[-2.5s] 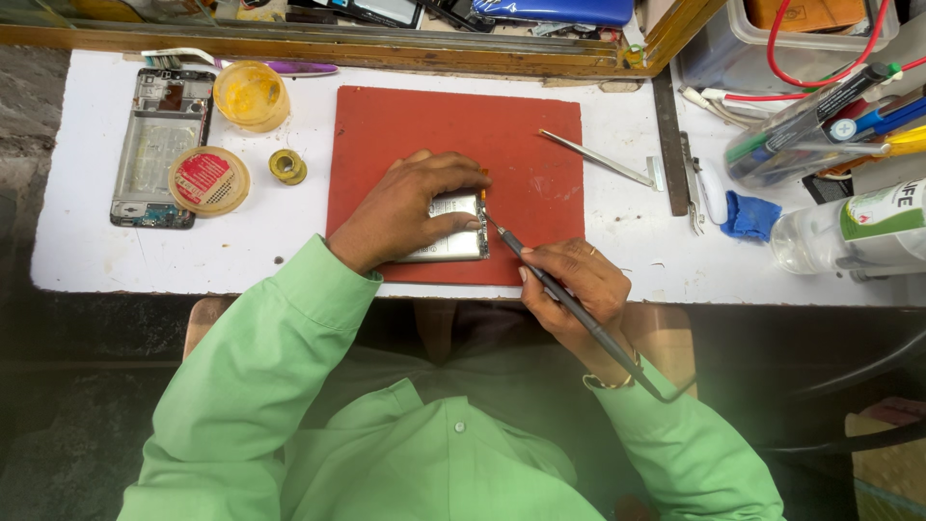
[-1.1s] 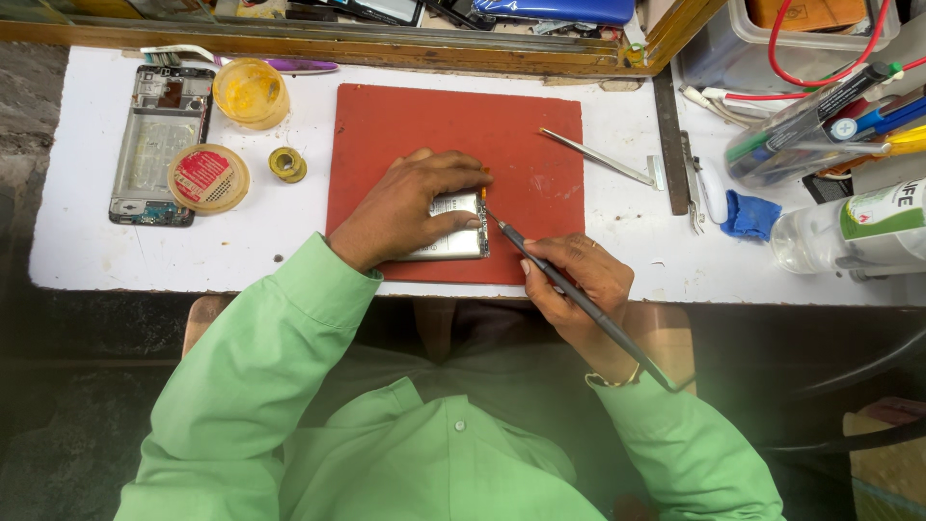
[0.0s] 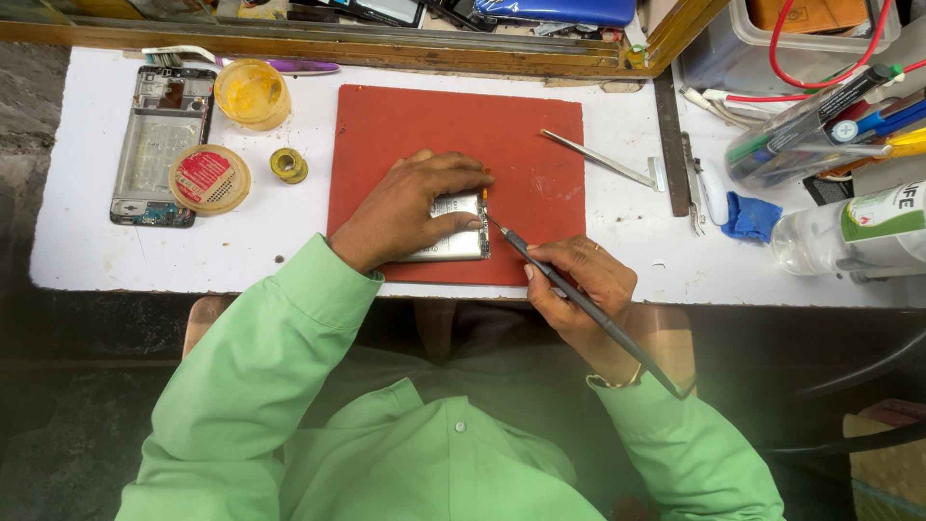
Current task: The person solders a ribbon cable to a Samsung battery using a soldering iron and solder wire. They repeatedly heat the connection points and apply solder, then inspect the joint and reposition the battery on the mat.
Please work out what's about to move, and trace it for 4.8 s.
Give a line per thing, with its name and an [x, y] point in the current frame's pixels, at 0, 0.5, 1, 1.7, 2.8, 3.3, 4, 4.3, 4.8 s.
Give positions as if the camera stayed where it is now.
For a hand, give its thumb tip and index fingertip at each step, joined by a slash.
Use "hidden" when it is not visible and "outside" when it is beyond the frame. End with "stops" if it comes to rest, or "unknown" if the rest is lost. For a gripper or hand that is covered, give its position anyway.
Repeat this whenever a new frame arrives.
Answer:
Samsung phone battery with ribbon cable: [446, 227] [426, 223] [416, 241] [404, 261] [386, 275] [381, 280] [376, 295] [380, 311] [360, 302]
black soldering iron: [577, 298] [551, 287] [545, 314] [534, 334] [517, 361] [493, 376] [485, 399] [509, 414] [488, 395]
left hand: [475, 225]/[487, 182] [454, 219]/[466, 176] [448, 237]/[461, 193] [436, 256]/[451, 208] [414, 276]/[429, 226] [409, 278]/[425, 227] [407, 296]/[423, 245] [411, 310]/[426, 258] [392, 303]/[407, 251]
right hand: [529, 265]/[530, 249] [510, 257]/[511, 238] [503, 277]/[501, 261] [496, 297]/[493, 279] [469, 322]/[468, 306] [461, 332]/[457, 322] [453, 352]/[442, 345] [470, 368]/[469, 357] [445, 349]/[446, 334]

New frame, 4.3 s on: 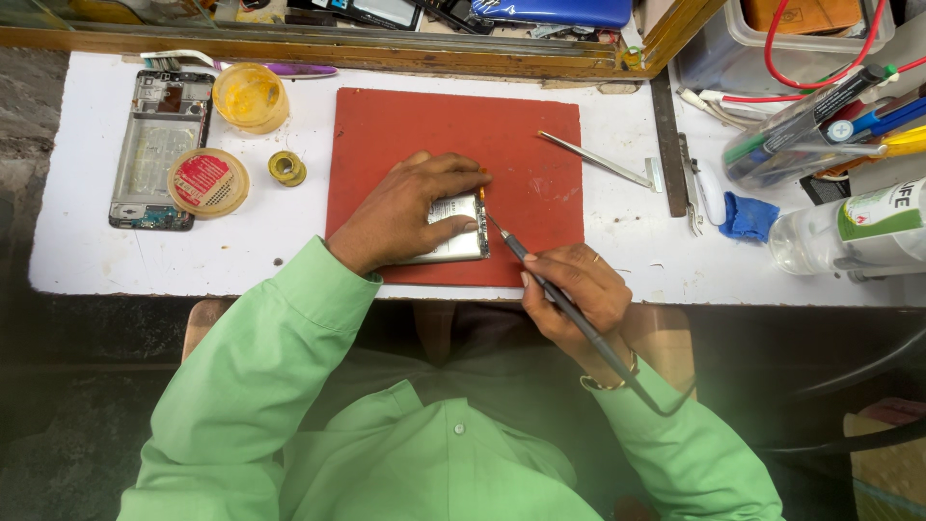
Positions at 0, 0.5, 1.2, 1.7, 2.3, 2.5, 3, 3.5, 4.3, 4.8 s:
Samsung phone battery with ribbon cable: [444, 229] [427, 220] [394, 252] [380, 242] [378, 248] [381, 250] [388, 246] [390, 232] [397, 228] [398, 236]
black soldering iron: [567, 307] [549, 290] [489, 309] [486, 305] [485, 310] [490, 314] [498, 308] [499, 300] [507, 301] [512, 299]
left hand: [472, 228]/[487, 181] [455, 221]/[470, 173] [421, 243]/[434, 202] [404, 243]/[419, 200] [403, 247]/[417, 203] [405, 249]/[419, 205] [412, 246]/[424, 203] [418, 267]/[413, 201] [424, 265]/[424, 202] [423, 285]/[424, 198]
right hand: [530, 272]/[533, 257] [509, 253]/[512, 236] [461, 272]/[461, 257] [452, 275]/[452, 259] [450, 280]/[449, 263] [453, 282]/[452, 266] [462, 278]/[461, 262] [461, 271]/[460, 255] [467, 267]/[466, 253] [471, 268]/[470, 253]

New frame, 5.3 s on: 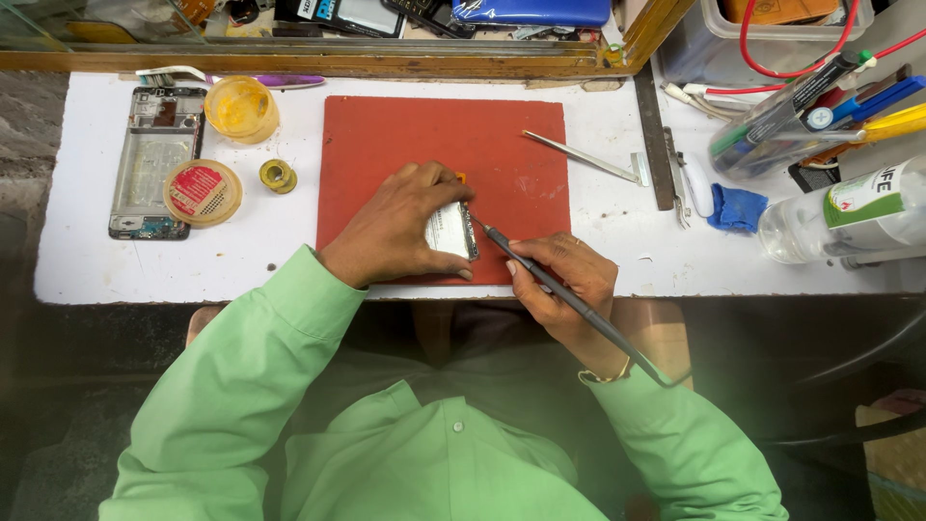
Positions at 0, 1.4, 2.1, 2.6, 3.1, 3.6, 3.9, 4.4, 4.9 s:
Samsung phone battery with ribbon cable: [440, 232] [464, 188] [446, 180] [443, 188] [443, 185] [449, 188] [449, 187] [452, 186] [475, 179]
black soldering iron: [564, 294] [597, 241] [552, 233] [544, 230] [545, 222] [551, 217] [551, 213] [531, 208] [523, 222]
left hand: [466, 280]/[469, 196] [458, 164]/[446, 114] [414, 123]/[433, 121] [410, 123]/[422, 116] [405, 119]/[416, 123] [413, 117]/[425, 137] [413, 119]/[421, 135] [423, 136]/[436, 150] [456, 167]/[440, 124]
right hand: [516, 260]/[518, 241] [561, 219]/[571, 198] [502, 204]/[502, 186] [495, 201]/[495, 187] [496, 192]/[498, 172] [503, 192]/[505, 170] [506, 186]/[507, 168] [473, 189]/[494, 157] [480, 190]/[493, 173]

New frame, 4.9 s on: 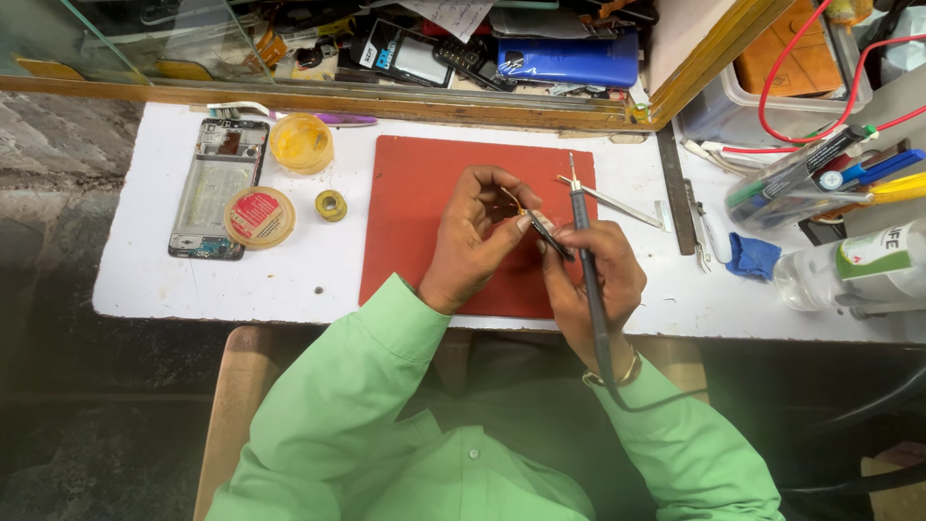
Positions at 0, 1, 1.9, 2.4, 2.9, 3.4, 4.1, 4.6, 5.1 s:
Samsung phone battery with ribbon cable: [544, 234] [548, 224] [556, 234] [559, 218] [555, 213] [556, 213] [557, 211] [552, 209] [546, 209]
black soldering iron: [590, 278] [622, 270] [639, 272] [623, 275] [602, 274] [584, 276] [582, 276] [608, 266] [601, 263]
left hand: [525, 221]/[513, 182] [534, 223]/[523, 192] [542, 239]/[526, 220] [540, 220]/[518, 208] [549, 237]/[538, 231] [543, 235]/[538, 232] [543, 230]/[534, 231] [522, 202]/[530, 195] [494, 172]/[512, 193]
right hand: [547, 244]/[566, 231] [573, 228]/[591, 220] [580, 237]/[589, 228] [569, 234]/[582, 223] [561, 237]/[576, 223] [554, 239]/[569, 224] [557, 234]/[572, 224] [566, 224]/[585, 211] [546, 228]/[577, 215]

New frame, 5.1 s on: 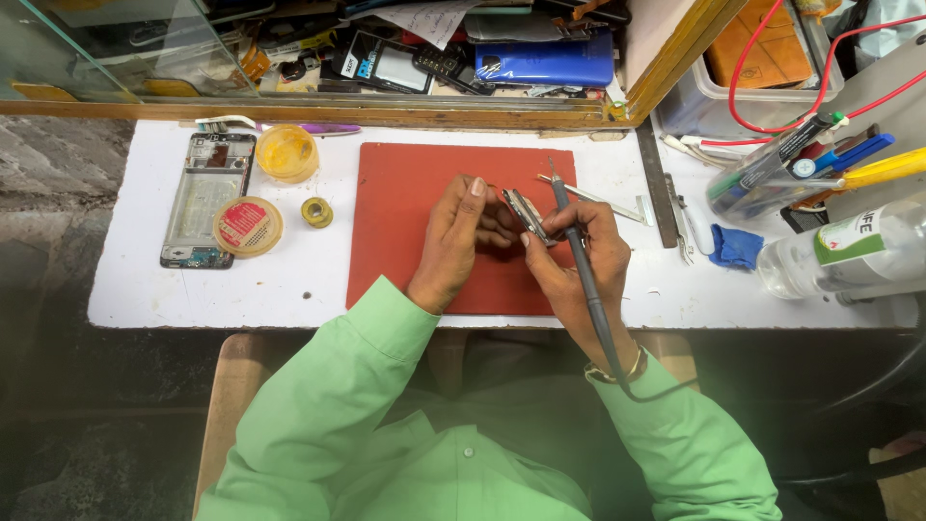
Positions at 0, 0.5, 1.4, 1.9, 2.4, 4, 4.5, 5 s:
Samsung phone battery with ribbon cable: [527, 217] [518, 220] [531, 219] [519, 245] [514, 240] [503, 239] stops
black soldering iron: [583, 268] [583, 268] [608, 264] [634, 247] [645, 233] [518, 249] [531, 290] [553, 246]
left hand: [474, 184]/[494, 203] [487, 191]/[497, 197] [492, 198]/[499, 198] [494, 191]/[491, 186] [488, 183]/[488, 200] [517, 244]/[523, 246] [539, 308]/[539, 304] [560, 254]/[553, 274]
right hand: [527, 236]/[556, 222] [521, 247]/[549, 224] [538, 243]/[572, 217] [555, 219]/[583, 202] [594, 204]/[601, 186] [680, 370]/[677, 318] outside unknown

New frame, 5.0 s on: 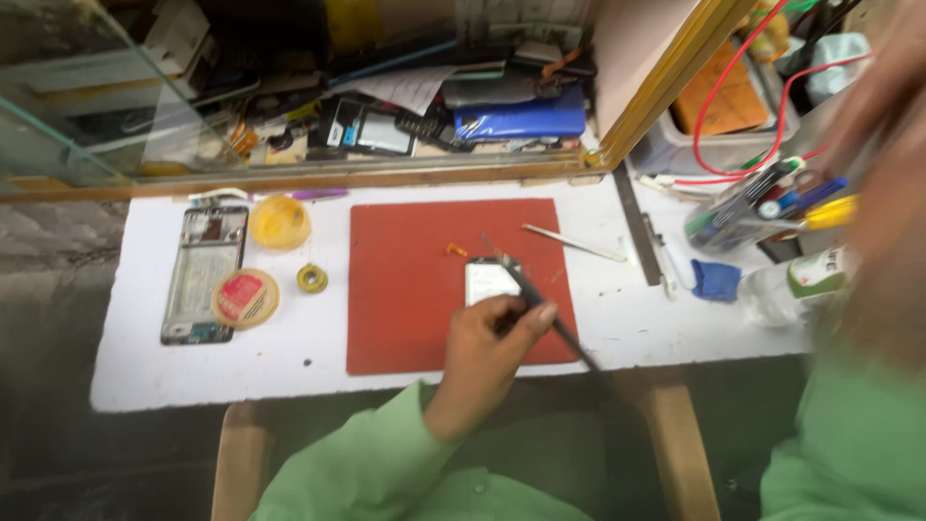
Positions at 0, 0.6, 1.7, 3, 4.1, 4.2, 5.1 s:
Samsung phone battery with ribbon cable: [492, 285] [492, 285] [500, 300] [504, 297] [522, 304] [519, 300] [511, 294]
black soldering iron: [541, 305] [593, 354] [594, 313] [589, 331] [592, 347] stops
left hand: [548, 314]/[543, 332] [586, 349]/[580, 366] [471, 258]/[465, 253] [484, 255]/[478, 252] [496, 304]/[494, 288] [495, 303]/[493, 288] [482, 311]/[489, 294]

